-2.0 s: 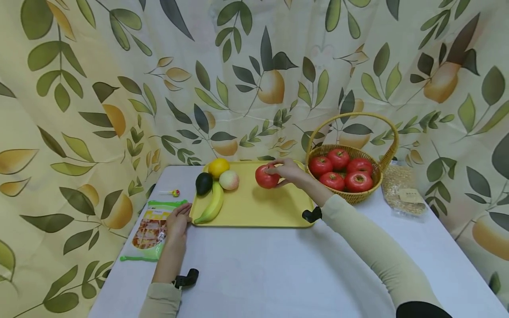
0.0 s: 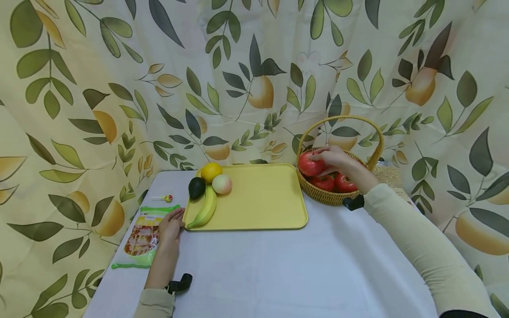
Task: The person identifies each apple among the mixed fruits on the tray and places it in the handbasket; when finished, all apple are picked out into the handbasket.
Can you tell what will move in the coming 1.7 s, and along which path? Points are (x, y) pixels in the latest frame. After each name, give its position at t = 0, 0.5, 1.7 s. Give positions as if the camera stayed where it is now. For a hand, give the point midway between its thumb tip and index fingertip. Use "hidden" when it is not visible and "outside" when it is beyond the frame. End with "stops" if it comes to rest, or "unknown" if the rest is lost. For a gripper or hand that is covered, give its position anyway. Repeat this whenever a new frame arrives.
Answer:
red apple: (311, 163) (323, 163) (331, 163)
right hand: (320, 156) (332, 156) (345, 157)

